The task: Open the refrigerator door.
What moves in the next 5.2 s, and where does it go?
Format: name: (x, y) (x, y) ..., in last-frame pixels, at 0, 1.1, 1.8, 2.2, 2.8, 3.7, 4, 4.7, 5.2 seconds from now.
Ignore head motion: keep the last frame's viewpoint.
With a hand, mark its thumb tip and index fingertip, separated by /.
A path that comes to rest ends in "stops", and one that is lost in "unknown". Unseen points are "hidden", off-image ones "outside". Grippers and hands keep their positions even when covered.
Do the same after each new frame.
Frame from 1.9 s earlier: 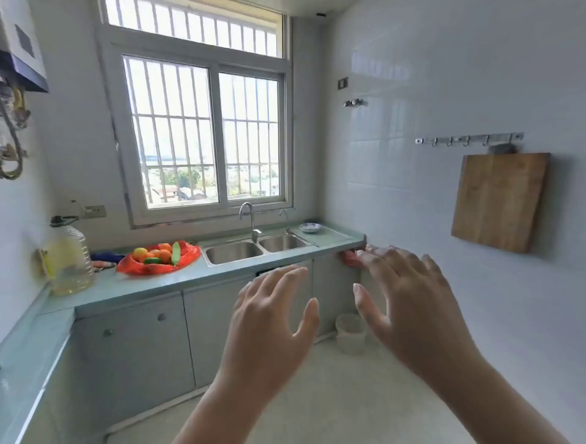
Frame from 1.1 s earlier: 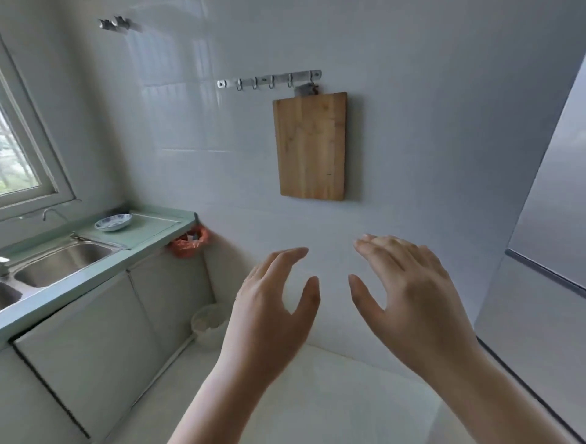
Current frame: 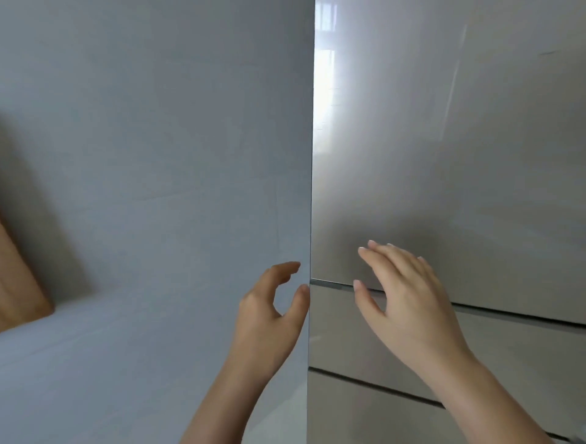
upper refrigerator door: (449, 146) (454, 110) (444, 127) (436, 151) outside hidden hidden hidden hidden
left hand: (304, 283)/(304, 261) (329, 201)/(321, 186) (319, 232)/(311, 204) (321, 276)/(312, 235) outside/(393, 359) unknown
right hand: (362, 278)/(364, 254) (368, 219)/(376, 205) (363, 243)/(372, 225) (367, 294)/(382, 265) outside/(513, 411) unknown

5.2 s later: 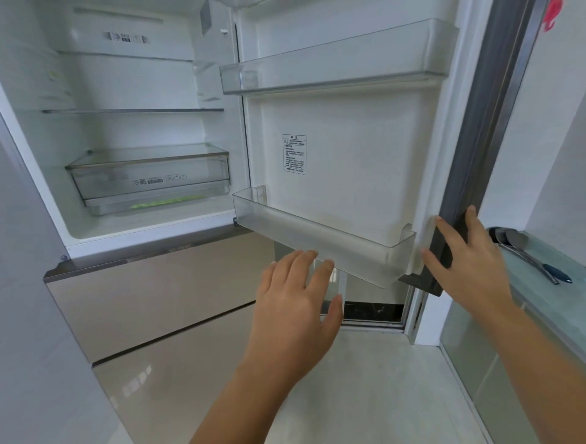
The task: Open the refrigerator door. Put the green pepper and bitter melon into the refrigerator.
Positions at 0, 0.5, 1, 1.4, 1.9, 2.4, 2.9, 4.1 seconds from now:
upper refrigerator door: (362, 124) (340, 128) (340, 128) (340, 128) hidden hidden hidden hidden
left hand: (334, 293)/(325, 266) (348, 296)/(340, 273) (425, 429)/(432, 393) unknown
right hand: (425, 251)/(439, 220) (412, 301)/(421, 271) outside unknown

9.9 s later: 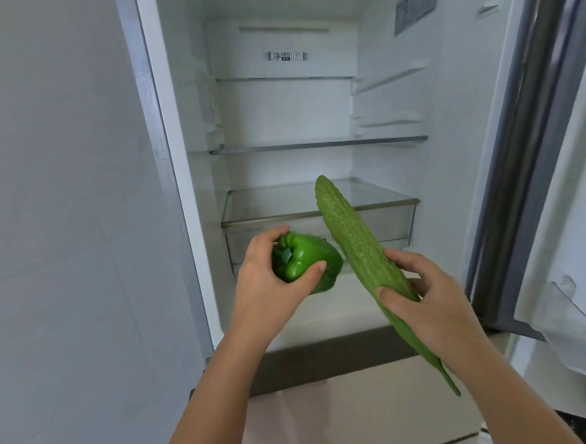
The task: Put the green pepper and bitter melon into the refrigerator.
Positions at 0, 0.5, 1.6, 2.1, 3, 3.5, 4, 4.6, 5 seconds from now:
green bell pepper: (307, 262) (306, 191) (284, 184) (266, 186) (270, 184) (269, 186) (269, 186) hidden hidden
green bitter melon: (372, 268) (351, 203) (307, 191) (295, 189) (293, 181) (300, 192) (300, 192) hidden hidden
left hand: (324, 266)/(296, 227) (316, 191)/(296, 165) (298, 190)/(273, 168) (276, 192)/(250, 168) (275, 197)/(240, 168) (278, 239)/(266, 220) (253, 335)/(245, 314) outside unknown
right hand: (376, 290)/(379, 249) (354, 214)/(353, 189) (305, 191)/(306, 180) (293, 186)/(290, 181) (297, 187)/(296, 171) (302, 246)/(303, 225) (287, 333)/(285, 302) outside unknown

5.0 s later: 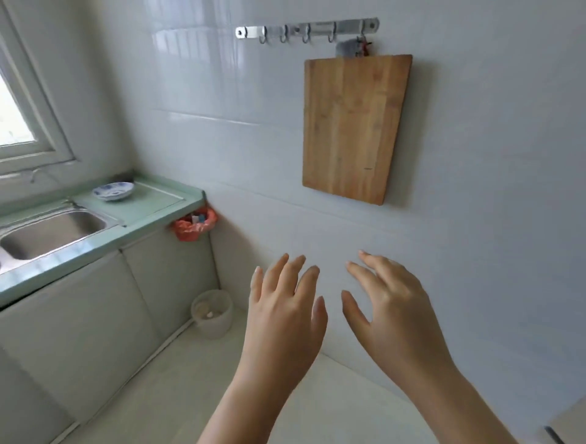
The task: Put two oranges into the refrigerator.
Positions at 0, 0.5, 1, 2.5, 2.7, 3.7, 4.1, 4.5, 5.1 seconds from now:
left hand: (317, 297)/(312, 275) outside outside outside outside outside outside outside outside
right hand: (349, 288)/(352, 268) outside outside outside outside outside outside outside outside

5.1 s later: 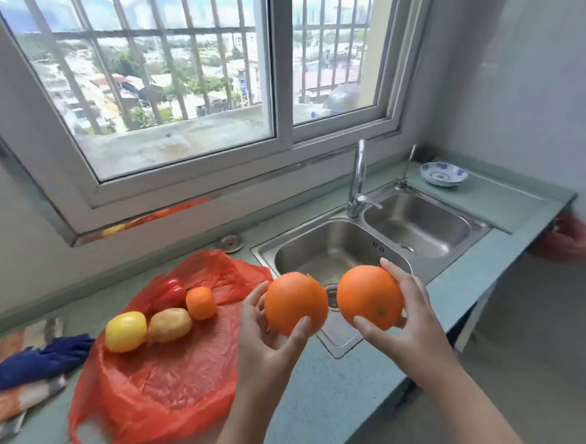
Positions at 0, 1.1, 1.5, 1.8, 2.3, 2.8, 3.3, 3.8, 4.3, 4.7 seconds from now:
large orange: (296, 305) outside hidden hidden hidden hidden hidden hidden hidden hidden

